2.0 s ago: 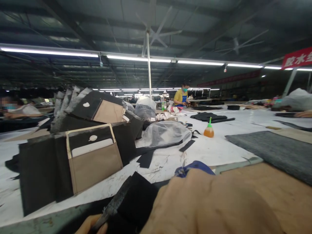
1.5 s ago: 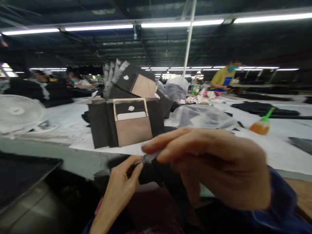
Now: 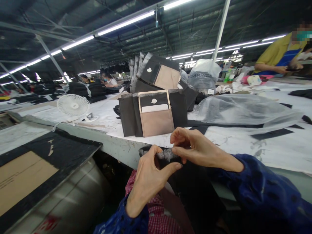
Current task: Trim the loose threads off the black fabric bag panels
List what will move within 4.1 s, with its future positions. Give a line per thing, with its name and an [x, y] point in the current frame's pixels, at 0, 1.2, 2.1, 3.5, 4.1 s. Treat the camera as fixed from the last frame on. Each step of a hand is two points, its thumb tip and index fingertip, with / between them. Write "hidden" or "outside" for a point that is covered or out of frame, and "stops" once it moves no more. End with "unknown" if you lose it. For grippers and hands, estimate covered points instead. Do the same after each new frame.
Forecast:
black bag panel with brown pocket: [183, 192] [176, 192] [182, 194] stops
left hand: [176, 161]/[163, 161] [169, 162]/[168, 158] [174, 164]/[170, 166] [172, 160]/[168, 162] [171, 161]/[169, 161]
right hand: [174, 150]/[173, 145] [182, 155]/[180, 153] [177, 162]/[172, 148] [179, 161]/[177, 165] [178, 159]/[176, 164]

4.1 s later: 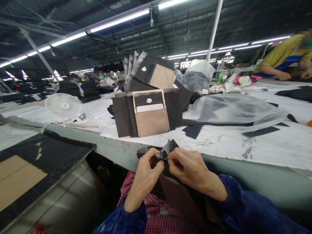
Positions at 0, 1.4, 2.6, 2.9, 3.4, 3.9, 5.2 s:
black bag panel with brown pocket: [176, 192] [179, 185] [189, 182] [188, 188] [183, 187] [183, 193] [166, 183]
left hand: [165, 161]/[164, 161] [167, 157]/[168, 163] [153, 157]/[152, 161] [157, 161]/[156, 165] [157, 164]/[158, 168] [155, 160]/[156, 167] [144, 159]/[141, 164]
right hand: [172, 159]/[171, 164] [178, 151]/[165, 142] [185, 128]/[186, 130] [161, 166]/[169, 166] [155, 163]/[163, 169] [161, 161]/[165, 167] [191, 132]/[190, 133]

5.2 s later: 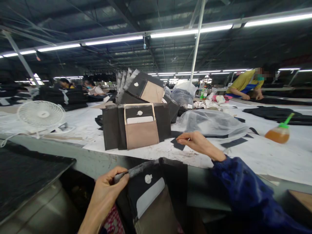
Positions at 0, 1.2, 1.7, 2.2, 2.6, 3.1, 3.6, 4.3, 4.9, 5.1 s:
black bag panel with brown pocket: [154, 198] [147, 203] [140, 206] [142, 182] [146, 178] [144, 182] [141, 185] [130, 188] [137, 203] [138, 200]
black fabric strip: [180, 143] [207, 184] [182, 185] [185, 168] [187, 166] [168, 186] [129, 159] [131, 157] [152, 179] [162, 181]
left hand: [132, 173]/[128, 179] [123, 174]/[121, 176] [109, 185]/[109, 177] [104, 166]/[112, 159] [116, 160]/[120, 149] [122, 160]/[122, 145] [122, 162]/[119, 146] [91, 173]/[89, 160] [113, 172]/[113, 169] [104, 175]/[103, 171]
right hand: [178, 144]/[176, 145] [186, 156]/[187, 158] [168, 167]/[171, 173] [169, 156]/[175, 161] [167, 147]/[176, 153] [155, 159]/[153, 160] [127, 158]/[125, 149] [127, 157]/[124, 153] [138, 160]/[133, 152] [150, 145]/[146, 137]

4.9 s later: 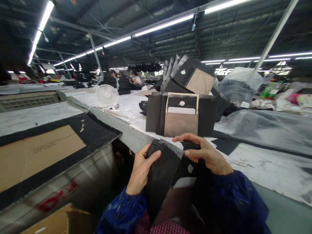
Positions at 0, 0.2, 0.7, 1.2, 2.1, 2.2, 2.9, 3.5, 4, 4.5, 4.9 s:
black bag panel with brown pocket: [181, 187] [180, 185] [172, 185] [166, 179] [164, 186] [166, 187] [166, 182] [166, 182] [166, 181] [165, 181] [164, 184]
black fabric strip: [202, 172] [213, 178] [198, 184] [184, 194] [165, 181] [161, 182] [151, 184] [152, 184] [152, 185] [149, 180] [152, 178]
left hand: [160, 151]/[158, 149] [153, 151]/[150, 147] [143, 153]/[138, 146] [151, 149]/[149, 141] [157, 156]/[155, 162] [157, 156]/[154, 163] [147, 160]/[149, 161] [148, 160]/[150, 162] [148, 166]/[150, 162] [148, 161]/[147, 164] [134, 158]/[138, 153]
right hand: [186, 148]/[180, 139] [203, 137]/[196, 128] [178, 173]/[176, 156] [166, 164]/[165, 169] [162, 168]/[161, 171] [160, 169]/[157, 169] [151, 172]/[146, 168] [153, 170]/[146, 167] [152, 169]/[145, 166] [159, 162]/[156, 157] [152, 163]/[152, 160]

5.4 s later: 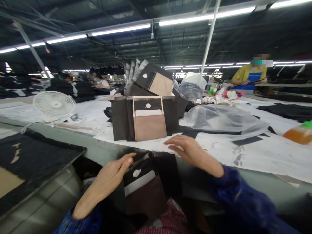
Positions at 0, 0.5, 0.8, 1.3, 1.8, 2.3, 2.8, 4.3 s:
black bag panel with brown pocket: [144, 185] [143, 184] [142, 184] [147, 187] [149, 185] [147, 187] [153, 182] [154, 186]
black fabric strip: [191, 134] [186, 137] [195, 138] [189, 127] [208, 135] [232, 112] [167, 182] [168, 183]
black fabric strip: [183, 135] [183, 135] [186, 136] [186, 137] [193, 130] [191, 136] stops
left hand: [132, 158]/[136, 158] [133, 168]/[135, 167] [145, 162]/[144, 157] [157, 161]/[156, 159] [157, 163]/[154, 165] [154, 162]/[155, 158] [151, 148]/[149, 157] [150, 149]/[155, 163]
right hand: [169, 146]/[163, 146] [192, 138]/[190, 140] [191, 134]/[186, 134] [194, 123]/[196, 113] [199, 107]/[208, 115] [233, 94]/[232, 99] [156, 165]/[156, 169] [156, 158]/[158, 161]

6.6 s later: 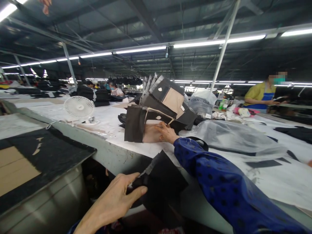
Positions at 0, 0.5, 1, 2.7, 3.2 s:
black bag panel with cream-trimmed tan pocket: [151, 125] [158, 145] [154, 150] [150, 145] [208, 118]
right hand: [161, 137]/[155, 128] [159, 121]/[160, 109] [156, 134]/[156, 128] [151, 124]/[153, 123] [221, 108]/[224, 108]

